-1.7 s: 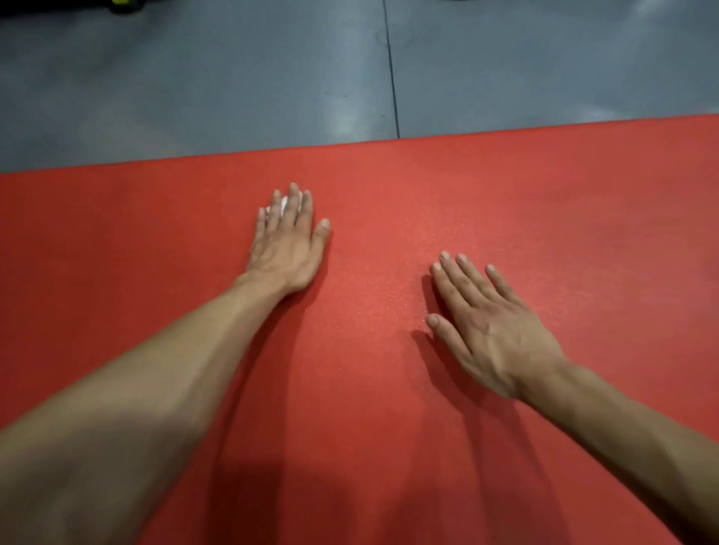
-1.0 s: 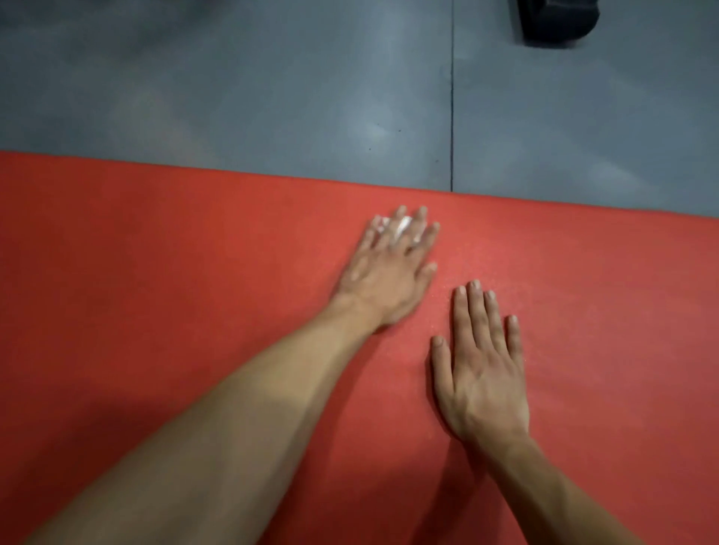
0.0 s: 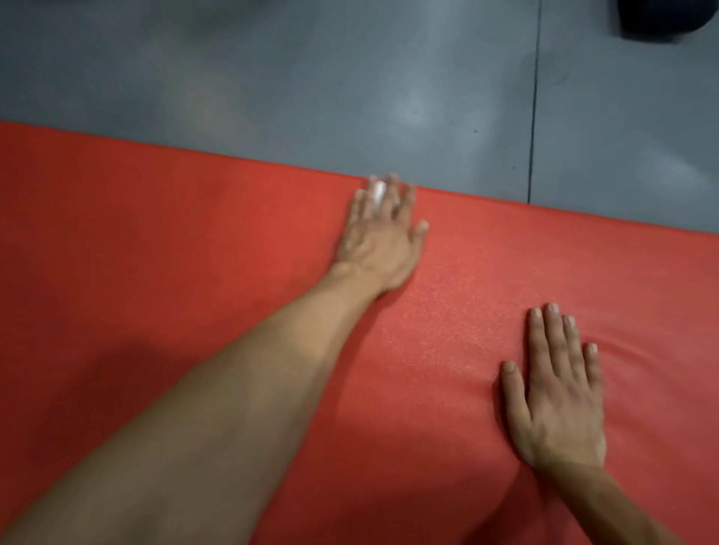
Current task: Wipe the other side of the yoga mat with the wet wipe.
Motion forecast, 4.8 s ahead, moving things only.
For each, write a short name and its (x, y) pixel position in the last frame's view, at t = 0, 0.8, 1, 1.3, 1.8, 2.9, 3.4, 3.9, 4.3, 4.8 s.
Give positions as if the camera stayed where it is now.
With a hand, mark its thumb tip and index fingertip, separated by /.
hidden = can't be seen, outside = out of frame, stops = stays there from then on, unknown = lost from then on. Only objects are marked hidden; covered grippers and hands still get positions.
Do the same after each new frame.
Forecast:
white wet wipe: (380, 194) (393, 203) (346, 186) (409, 239) (370, 280) (352, 389) (311, 389) (315, 351) (345, 397) (297, 486)
left hand: (420, 221)/(407, 180) (430, 236)/(419, 194) (371, 214)/(362, 180) (415, 271)/(430, 232) (380, 322)/(394, 277) (370, 451)/(378, 384) (343, 439)/(335, 376) (361, 397)/(338, 336) (383, 460)/(370, 390) (323, 544)/(320, 474)

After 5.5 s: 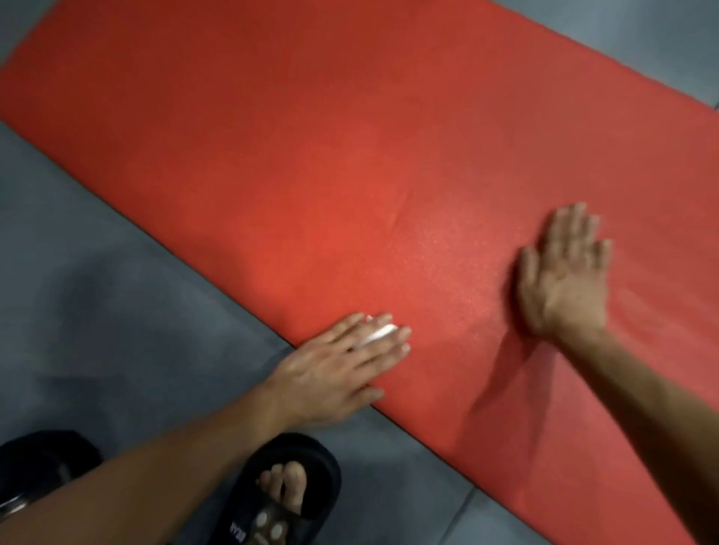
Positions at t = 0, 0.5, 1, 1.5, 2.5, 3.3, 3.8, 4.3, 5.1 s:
white wet wipe: (382, 331) (239, 284) (386, 321) (387, 332) (509, 195) (410, 323) hidden hidden hidden
left hand: (382, 381)/(403, 334) (278, 317)/(258, 272) (400, 373)/(399, 319) (295, 320)/(304, 278) (303, 328)/(306, 283) (290, 214)/(313, 187) unknown
right hand: (535, 250)/(572, 214) (372, 281)/(379, 233) (403, 340)/(403, 290) (411, 372)/(393, 326) (461, 231)/(482, 190) (410, 324)/(406, 324) unknown

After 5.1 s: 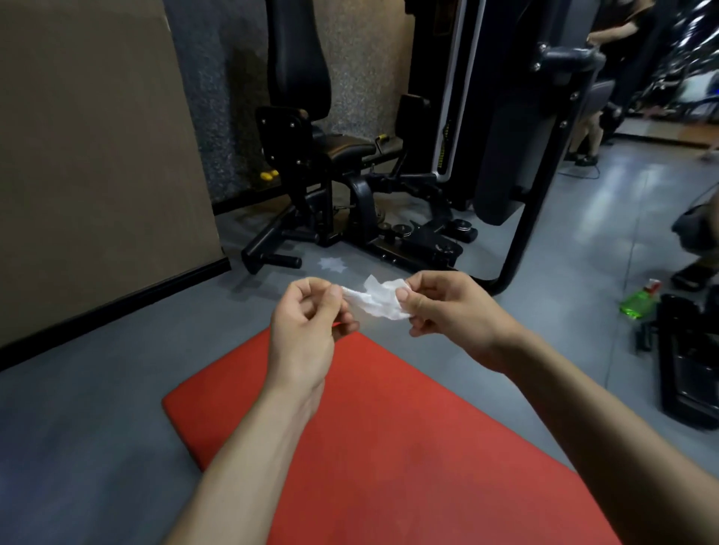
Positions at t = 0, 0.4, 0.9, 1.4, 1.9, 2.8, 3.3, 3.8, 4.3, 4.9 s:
white wet wipe: (380, 299) (353, 309) (271, 322) (258, 371) (289, 351) (254, 400) (277, 381) (267, 413) (258, 393) (272, 387)
left hand: (334, 287)/(333, 290) (344, 311)/(342, 304) (261, 315)/(259, 320) (217, 330)/(215, 341) (245, 336)/(249, 345) (264, 351)/(263, 368) (185, 344)/(261, 382) (240, 382)/(250, 388) (206, 379)/(226, 390) (242, 379)/(251, 379)
right hand: (397, 293)/(402, 307) (353, 292)/(363, 306) (272, 331)/(286, 335) (293, 362)/(290, 372) (301, 303)/(291, 313) (289, 370)/(289, 359) (275, 341)/(263, 352) (299, 390)/(294, 391) (322, 368)/(300, 376) (305, 358)/(298, 375)

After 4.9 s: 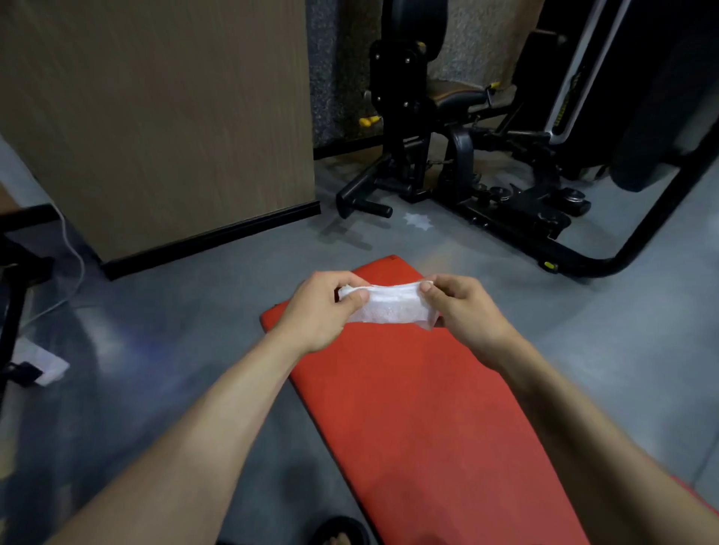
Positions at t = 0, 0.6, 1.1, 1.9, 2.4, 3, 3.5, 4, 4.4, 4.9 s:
white wet wipe: (389, 305) (363, 374) (370, 449) (383, 495) (441, 432) (452, 437) (426, 422) (404, 423) (406, 418) (353, 483)
left hand: (363, 292)/(372, 293) (341, 369)/(350, 365) (371, 441)/(371, 447) (369, 491)/(378, 494) (332, 504)/(343, 499) (322, 484)/(333, 479) (318, 486)/(328, 478) (318, 489)/(329, 480) (316, 497)/(327, 487) (305, 495)/(316, 482)
right hand: (423, 284)/(413, 299) (388, 368)/(388, 378) (370, 432)/(369, 457) (377, 494)/(381, 482) (436, 432)/(442, 434) (446, 438)/(449, 440) (425, 422)/(427, 422) (406, 428)/(403, 423) (410, 423)/(404, 419) (357, 483)/(353, 488)

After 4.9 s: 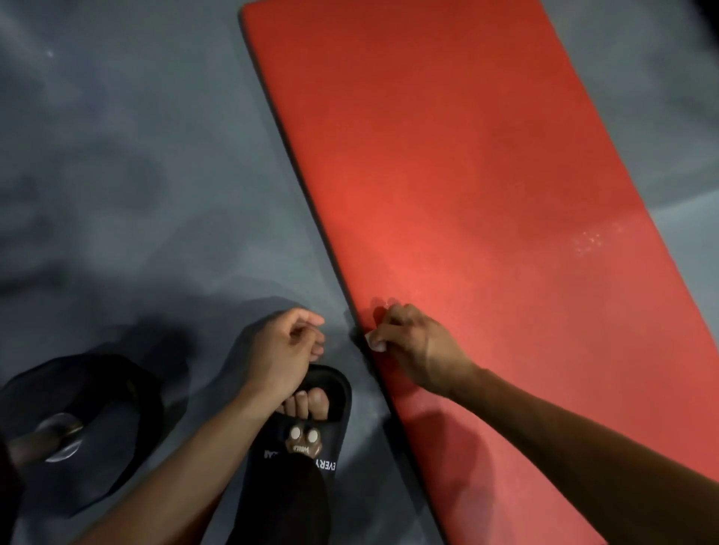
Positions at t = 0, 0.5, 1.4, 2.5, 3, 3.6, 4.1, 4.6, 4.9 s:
white wet wipe: (375, 340) (367, 307) (333, 249) (298, 165) (406, 183) (483, 227) (556, 215) (577, 264) (642, 240)
left hand: (301, 334)/(320, 325) (268, 277)/(279, 266) (263, 229)/(274, 214) (272, 172)/(280, 171) (339, 168)/(340, 154) (450, 144)/(458, 122) (454, 148)/(459, 123) stops
right hand: (382, 342)/(374, 346) (378, 305)/(362, 308) (349, 249)/(332, 252) (306, 164)/(298, 165) (409, 190)/(399, 184) (481, 247)/(481, 217) (537, 235)/(552, 208) (550, 282)/(569, 259) (609, 248)/(637, 235)

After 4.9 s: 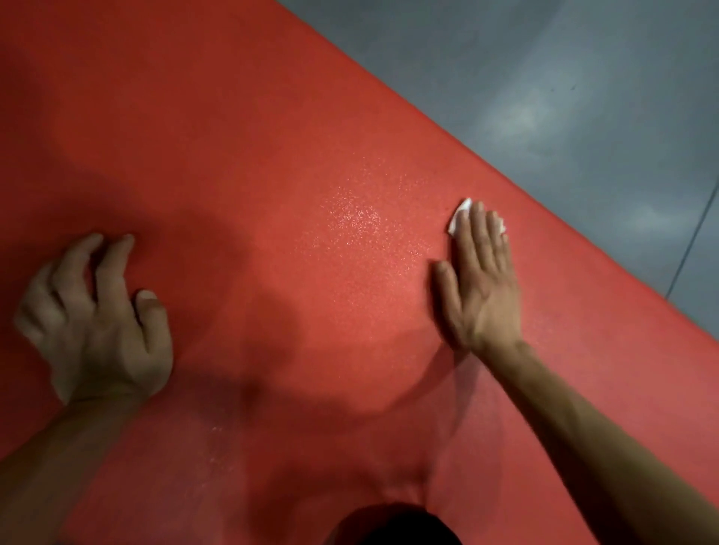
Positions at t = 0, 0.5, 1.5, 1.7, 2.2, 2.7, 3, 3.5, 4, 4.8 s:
white wet wipe: (474, 221) (361, 236) (436, 127) (439, 131) (351, 94) (319, 84) (275, 65) (229, 37) (156, 187) (142, 84)
right hand: (441, 258)/(468, 211) (336, 296)/(348, 232) (416, 163)/(435, 122) (404, 161)/(436, 119) (338, 141)/(348, 87) (295, 139)/(319, 83) (264, 114)/(274, 54) (214, 102)/(229, 31) (179, 256)/(142, 188) (165, 141)/(136, 79)

